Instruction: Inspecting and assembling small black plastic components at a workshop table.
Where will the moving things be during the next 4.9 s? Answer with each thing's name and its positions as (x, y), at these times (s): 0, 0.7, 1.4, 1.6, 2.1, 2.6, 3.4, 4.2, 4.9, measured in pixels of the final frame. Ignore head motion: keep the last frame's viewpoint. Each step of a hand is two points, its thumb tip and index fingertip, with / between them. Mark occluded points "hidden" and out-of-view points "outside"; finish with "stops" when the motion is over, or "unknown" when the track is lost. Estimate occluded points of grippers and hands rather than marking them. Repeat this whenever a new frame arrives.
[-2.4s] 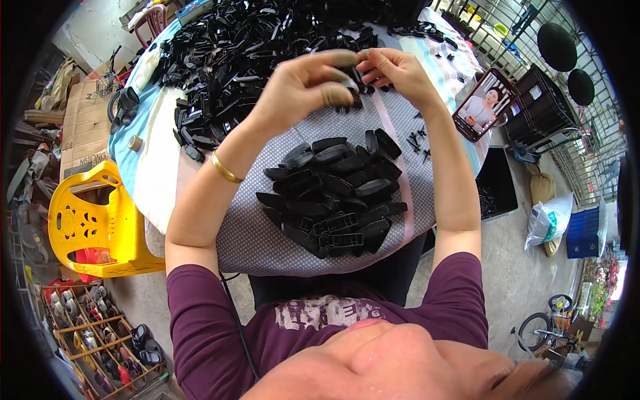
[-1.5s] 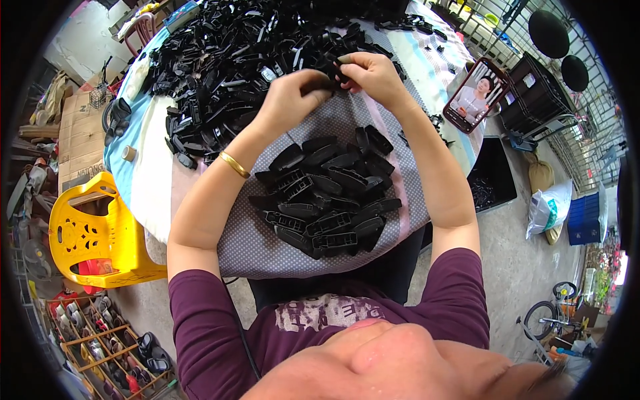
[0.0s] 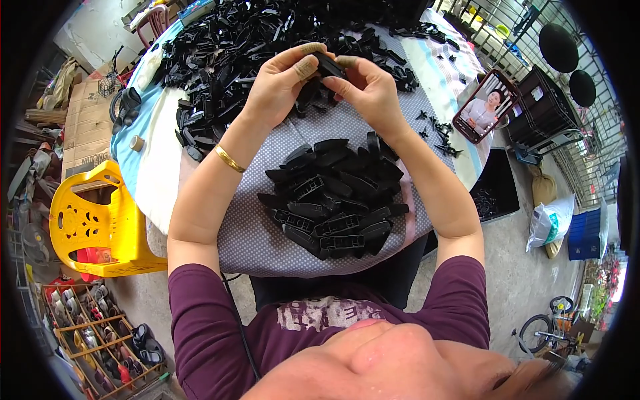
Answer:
black plastic clip shell: (328, 65) (336, 83) (379, 173) hidden hidden hidden hidden hidden hidden
black plastic clip shell: hidden hidden hidden hidden (340, 96) (318, 83) (321, 87) (312, 76) (334, 96)
left hand: (314, 60)/(324, 48) (328, 87)/(333, 61) (372, 186)/(379, 162) (324, 96)/(327, 87) (342, 105)/(337, 88) (318, 97)/(317, 80) (309, 84)/(317, 64) (316, 84)/(322, 68) (339, 104)/(342, 94)
right hand: (327, 82)/(328, 72) (328, 98)/(327, 78) (388, 73)/(390, 66) (362, 78)/(362, 67) (367, 57)/(367, 49) (331, 87)/(327, 78) (317, 106)/(325, 97) (312, 112)/(309, 84) (320, 129)/(313, 55)

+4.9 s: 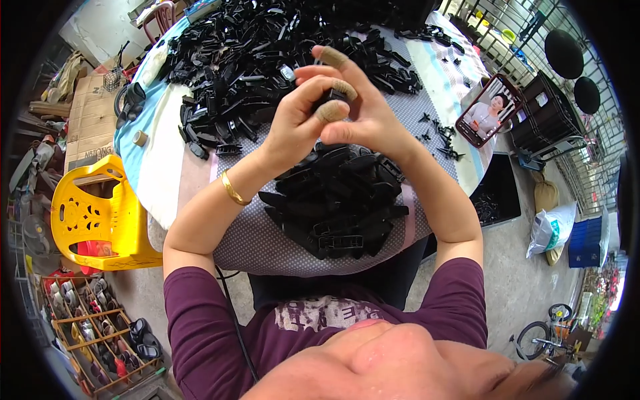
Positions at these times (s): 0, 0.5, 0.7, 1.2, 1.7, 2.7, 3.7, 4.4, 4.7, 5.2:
black plastic clip shell: hidden hidden hidden hidden (311, 91) (364, 188) hidden hidden hidden hidden
left hand: (340, 105)/(344, 95) (345, 177)/(369, 143) (352, 226)/(374, 185) (296, 112)/(311, 99) (301, 95)/(306, 76) (344, 216)/(371, 184) (308, 101)/(305, 81) (303, 102)/(311, 84) (344, 195)/(361, 162) (263, 113)/(270, 104)
right hand: (320, 129)/(315, 56) (364, 76)/(360, 63) (355, 90)/(358, 81) (363, 81)/(364, 71) (324, 104)/(321, 85) (365, 83)/(349, 73) (319, 107)/(316, 86) (311, 122)/(314, 107) (346, 93)/(342, 83) (341, 100)/(342, 86)

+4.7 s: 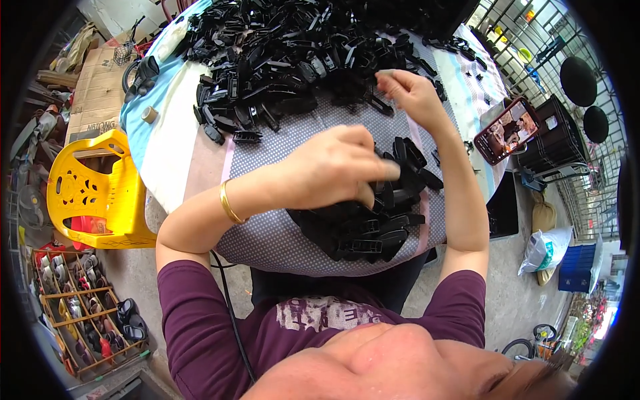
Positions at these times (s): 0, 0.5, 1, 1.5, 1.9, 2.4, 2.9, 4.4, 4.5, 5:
black plastic clip shell: hidden hidden (335, 89) (343, 91) (345, 94) (346, 99) (343, 99) (320, 91) (313, 91) (340, 87)
left hand: (368, 199)/(392, 168) (287, 102)/(295, 94) (336, 98)/(338, 78) (337, 102)/(340, 79) (340, 101)/(343, 82) (334, 95)/(344, 80) (347, 112)/(350, 77) (297, 90)/(302, 83) (291, 82)/(303, 80) (332, 94)/(337, 76)
right hand: (377, 94)/(373, 83) (369, 100)/(371, 86) (352, 96)/(345, 87) (359, 90)/(350, 90) (352, 97)/(348, 93) (335, 117)/(340, 103) (345, 113)/(342, 92) (332, 108)/(334, 89) (329, 104)/(333, 86) (353, 97)/(356, 84)

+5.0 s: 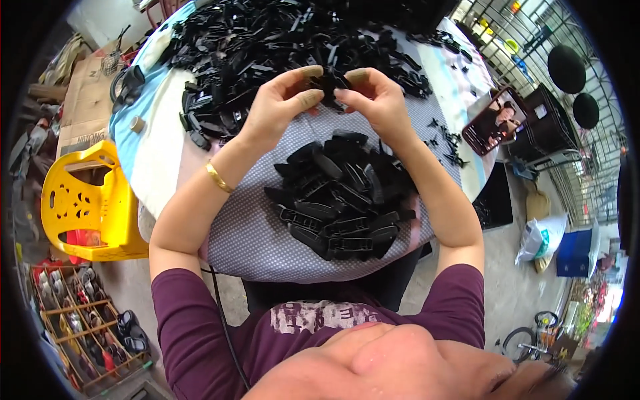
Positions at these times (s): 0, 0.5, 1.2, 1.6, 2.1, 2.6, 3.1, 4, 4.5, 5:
black plastic clip shell: (324, 86) (325, 105) (328, 90) (327, 98) (331, 98) (320, 90) (337, 118) (363, 160) hidden hidden
black plastic clip shell: hidden hidden hidden hidden hidden hidden hidden hidden (297, 103) (313, 101)
left hand: (316, 94)/(320, 75) (311, 86)/(324, 83) (321, 97)/(323, 74) (321, 98)/(330, 80) (324, 101)/(333, 83) (333, 107)/(333, 87) (355, 135)/(360, 122) (369, 182)/(371, 152) (294, 108)/(296, 96) (316, 114)/(313, 95)
right hand: (337, 95)/(340, 83) (333, 114)/(330, 92) (331, 108)/(335, 91) (322, 117)/(328, 106) (322, 114)/(328, 102) (318, 137)/(333, 55) (319, 161)/(315, 76) (408, 56)/(342, 49) (356, 81)/(362, 75) (364, 87)/(363, 61)

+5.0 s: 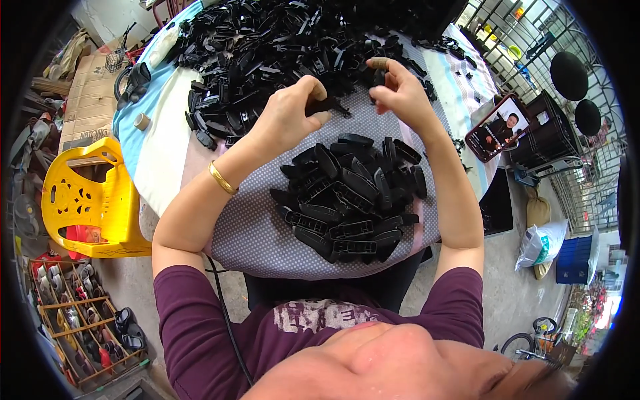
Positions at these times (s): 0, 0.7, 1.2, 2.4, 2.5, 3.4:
black plastic clip shell: (320, 105) (334, 94) (333, 91) hidden hidden hidden
small black plastic insert: (378, 78) (345, 95) hidden hidden hidden hidden
small black plastic insert: hidden hidden hidden (394, 87) (393, 86) (356, 82)
left hand: (323, 118)/(320, 99) (333, 106)/(335, 80) (326, 96)/(330, 71) (318, 104)/(327, 81) (306, 91)/(314, 69) (324, 100)/(326, 83)
right hand: (371, 92)/(370, 66) (351, 89)/(342, 87) (337, 101)/(336, 97) (391, 93)/(397, 88) (390, 93)/(397, 89) (357, 90)/(358, 72)

